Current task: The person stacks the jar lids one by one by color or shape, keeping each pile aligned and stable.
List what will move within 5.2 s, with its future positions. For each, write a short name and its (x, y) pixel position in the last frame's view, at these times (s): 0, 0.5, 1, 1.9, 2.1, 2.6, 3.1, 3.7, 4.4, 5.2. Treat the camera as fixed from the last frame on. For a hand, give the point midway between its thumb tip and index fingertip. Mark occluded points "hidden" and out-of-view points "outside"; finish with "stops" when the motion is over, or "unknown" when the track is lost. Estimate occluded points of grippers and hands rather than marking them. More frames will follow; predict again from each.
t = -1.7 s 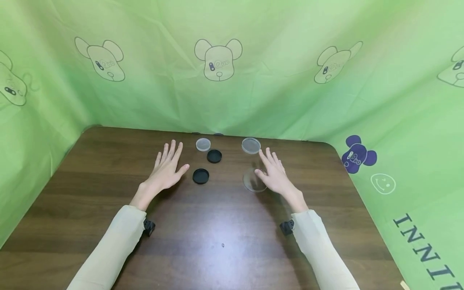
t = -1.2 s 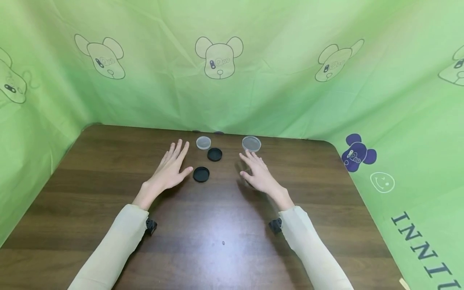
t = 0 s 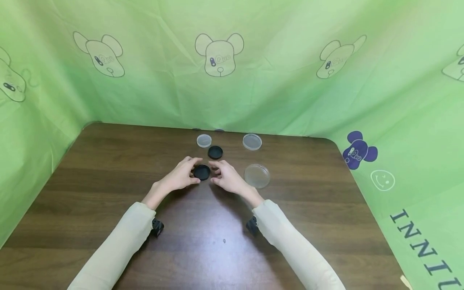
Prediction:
black round jar lid: (202, 172) (203, 172) (202, 171) (202, 172) (203, 172) (207, 174) (214, 178) (220, 183) (225, 188) (225, 188)
left hand: (214, 170) (212, 170) (210, 170) (211, 173) (212, 173) (217, 174) (223, 178) (229, 182) (234, 187) (234, 187)
right hand: (222, 171) (218, 171) (218, 170) (218, 173) (219, 173) (223, 173) (230, 177) (236, 183) (242, 186) (242, 187)

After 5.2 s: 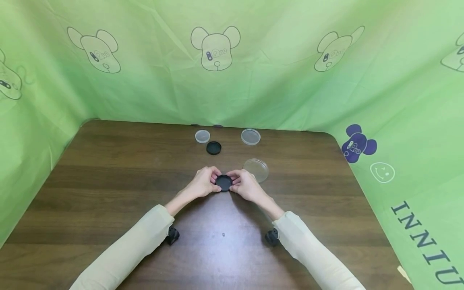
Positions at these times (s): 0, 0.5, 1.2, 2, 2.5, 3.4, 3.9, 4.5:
left hand: (233, 182) (231, 181) (223, 164) (220, 148) (222, 147) (223, 149) (223, 152) (225, 156)
right hand: (241, 182) (241, 181) (237, 165) (234, 148) (230, 148) (230, 149) (231, 152) (232, 155)

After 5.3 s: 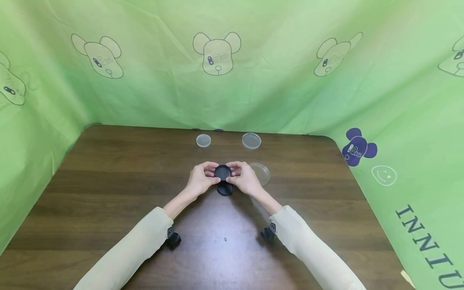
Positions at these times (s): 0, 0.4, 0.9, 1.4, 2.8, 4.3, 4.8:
black round jar lid: (223, 172) (224, 181) (226, 183) (226, 184) stops
left hand: (231, 173) (232, 181) (234, 183) (235, 184) (235, 185) (242, 170) (254, 166)
right hand: (239, 172) (240, 180) (242, 183) (242, 184) (243, 184) (265, 179) (281, 173)

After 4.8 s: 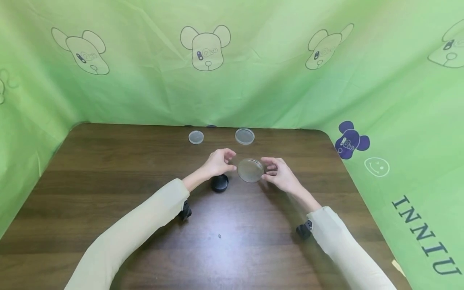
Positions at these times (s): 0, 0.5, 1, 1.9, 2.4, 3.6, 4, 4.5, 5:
large clear round lid: (250, 170) (251, 169) (251, 170) (252, 170) (249, 167) (224, 155) (218, 156) stops
left hand: (248, 162) (257, 167) (257, 168) (258, 169) (256, 165) (231, 155) (225, 155) stops
right hand: (275, 168) (272, 168) (271, 170) (271, 170) (269, 167) (245, 155) (237, 154) stops

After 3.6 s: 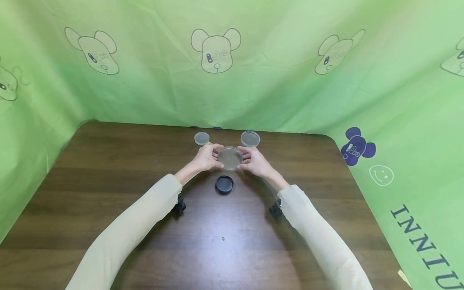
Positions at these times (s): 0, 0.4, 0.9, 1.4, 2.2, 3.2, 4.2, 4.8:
left hand: (236, 157) (230, 157) (230, 155) (230, 154) (230, 155) (235, 141) (256, 132) (258, 138)
right hand: (251, 158) (243, 157) (244, 156) (244, 154) (244, 155) (263, 144) (267, 138) (267, 139)

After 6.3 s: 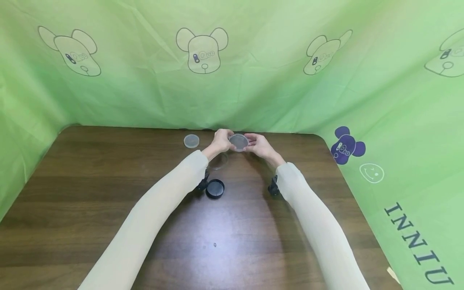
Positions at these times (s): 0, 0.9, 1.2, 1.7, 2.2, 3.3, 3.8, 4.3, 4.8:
medium translucent round lid: (239, 143) (230, 142) (227, 142) (222, 146) (218, 151) (215, 155) stops
left hand: (247, 140) (238, 141) (235, 141) (230, 145) (226, 150) (223, 155) stops
right hand: (257, 142) (248, 142) (244, 142) (240, 145) (236, 150) (233, 154) stops

